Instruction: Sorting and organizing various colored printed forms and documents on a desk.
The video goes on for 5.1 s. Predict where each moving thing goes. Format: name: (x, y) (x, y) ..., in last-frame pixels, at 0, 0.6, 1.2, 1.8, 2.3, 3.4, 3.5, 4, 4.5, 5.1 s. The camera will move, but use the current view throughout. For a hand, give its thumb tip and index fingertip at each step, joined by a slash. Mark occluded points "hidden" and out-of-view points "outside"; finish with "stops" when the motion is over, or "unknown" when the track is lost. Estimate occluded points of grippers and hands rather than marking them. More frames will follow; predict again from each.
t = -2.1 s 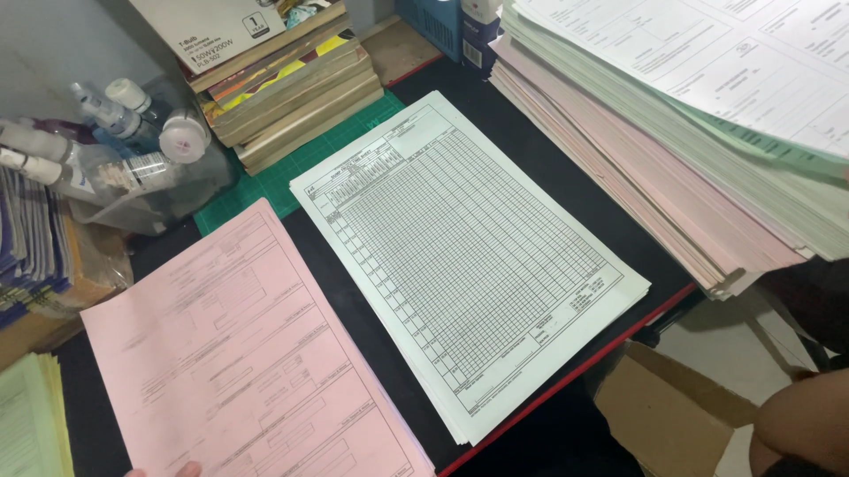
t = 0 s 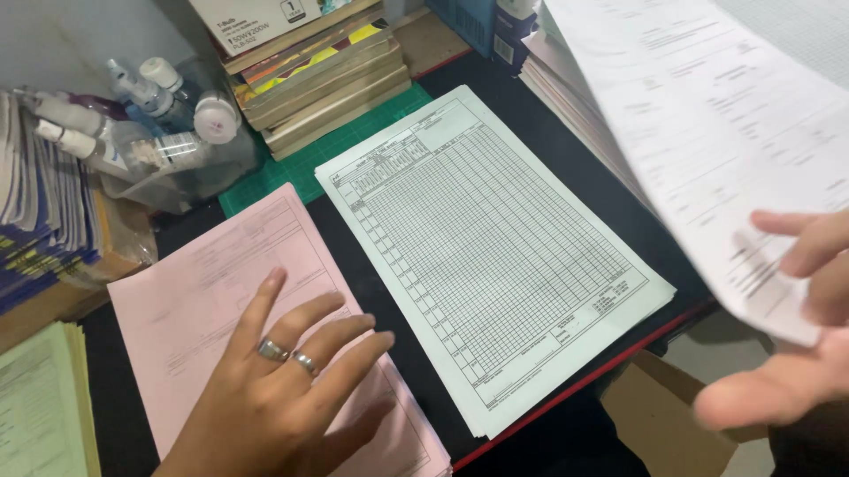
white four-panel form sheet: (723, 133) (485, 234) (481, 241) (487, 243) (489, 243) (493, 241) stops
left hand: (390, 388)/(383, 344) (400, 312)/(404, 250) (347, 256)/(356, 141) (350, 236)/(366, 118) (355, 235)/(375, 118) (360, 222)/(376, 117) (361, 220)/(381, 114) (364, 224)/(381, 125) (355, 225)/(383, 116) (350, 222)/(384, 111)
right hand: (721, 428)/(789, 294) (469, 455)/(471, 339) (582, 373)/(579, 240) (582, 368)/(588, 236) (578, 348)/(592, 227) (583, 334)/(597, 227) (581, 333)/(593, 227) (535, 228)/(542, 168) (531, 229)/(530, 169) (581, 328)/(581, 220)

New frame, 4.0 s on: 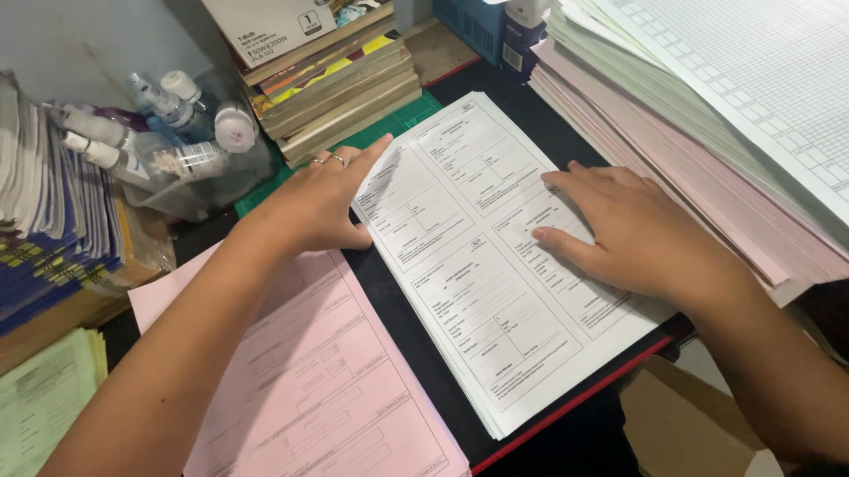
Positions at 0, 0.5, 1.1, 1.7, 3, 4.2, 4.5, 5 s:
pale blue grid form sheet: (767, 73) (767, 73) (767, 73) (767, 73) (719, 46) (503, 259) stops
left hand: (369, 233)/(386, 136) (360, 235)/(388, 127) (356, 232)/(388, 123) (581, 161)/(665, 103) (760, 129)/(777, 154) (478, 391)/(477, 361) (496, 409)/(471, 358) (494, 425)/(471, 356)
right hand: (538, 236)/(545, 176) (535, 237)/(533, 178) (586, 335)/(584, 227) (600, 332)/(609, 222) (618, 328)/(616, 258) (645, 296)/(619, 244) (634, 289)/(618, 246) (629, 292)/(618, 248)

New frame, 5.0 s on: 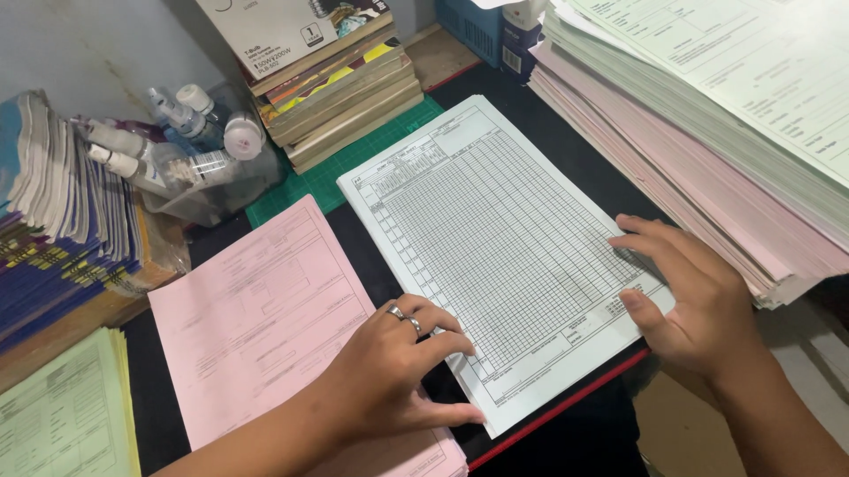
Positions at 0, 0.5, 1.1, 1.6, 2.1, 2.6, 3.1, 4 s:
pale blue grid form sheet: (495, 257) (494, 256) (494, 253) (496, 256) (496, 254) (516, 260) stops
green four-panel form sheet: (743, 60) (743, 60) (743, 60) (743, 60) (743, 60) (743, 60) (833, 68) (583, 174)
left hand: (488, 420)/(465, 352) (454, 403)/(407, 240) (462, 384)/(414, 246) (462, 384)/(424, 256) (465, 381)/(429, 257) (543, 265)/(561, 161) (728, 136)/(765, 127) (454, 237)/(466, 244)
right hand: (623, 288)/(614, 244) (592, 334)/(606, 242) (589, 326)/(607, 240) (592, 319)/(606, 243) (592, 372)/(601, 237) (594, 355)/(606, 245) (599, 335)/(623, 245) (604, 321)/(626, 275)

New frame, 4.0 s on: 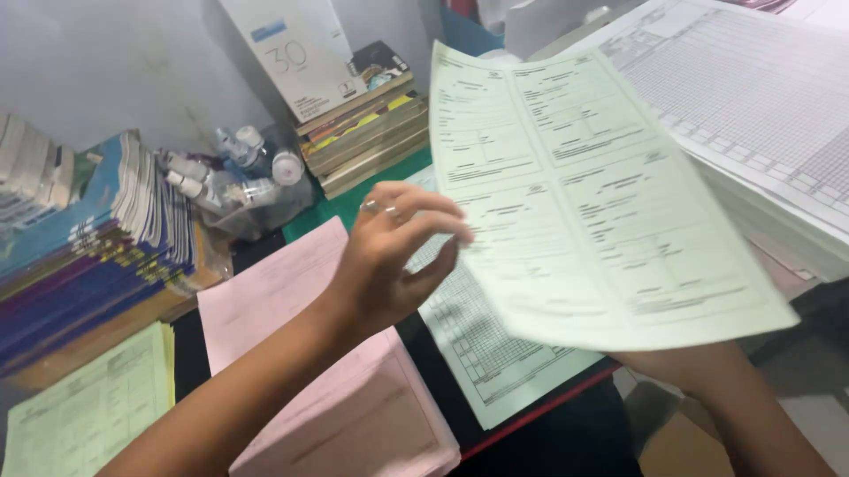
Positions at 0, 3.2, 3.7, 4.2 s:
green four-panel form sheet: (564, 192) outside outside (213, 349)
left hand: (453, 236)/(461, 240) outside outside outside

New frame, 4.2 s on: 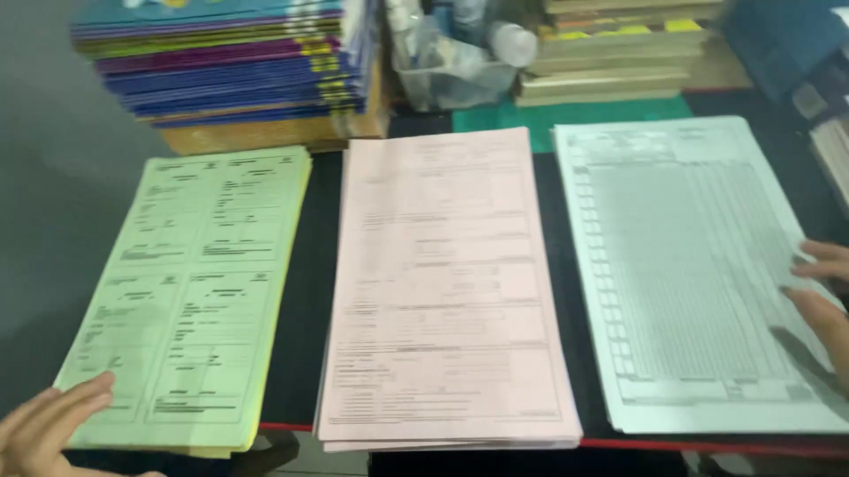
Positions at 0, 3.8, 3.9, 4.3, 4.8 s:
white grid form sheet: hidden outside outside (703, 226) (659, 229)
left hand: (166, 474)/(108, 390) outside outside (651, 212)/(628, 199) (580, 212)/(571, 228)
right hand: (792, 293)/(787, 281) outside outside (844, 359)/outside (797, 239)/(814, 196)

